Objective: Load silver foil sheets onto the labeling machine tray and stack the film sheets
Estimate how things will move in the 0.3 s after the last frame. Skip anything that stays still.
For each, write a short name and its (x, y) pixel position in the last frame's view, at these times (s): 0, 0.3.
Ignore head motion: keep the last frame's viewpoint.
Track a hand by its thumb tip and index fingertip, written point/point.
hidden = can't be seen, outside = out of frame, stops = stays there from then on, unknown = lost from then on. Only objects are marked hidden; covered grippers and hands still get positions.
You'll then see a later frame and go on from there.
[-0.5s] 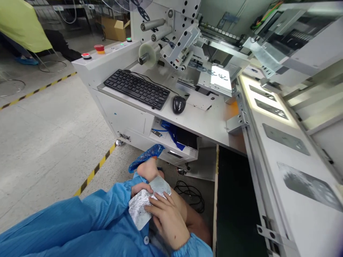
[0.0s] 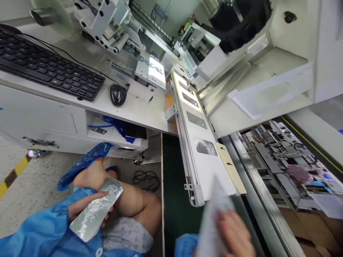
silver foil sheet: (214, 218) (219, 181)
right hand: (189, 239)/(196, 228) (222, 195)/(216, 182)

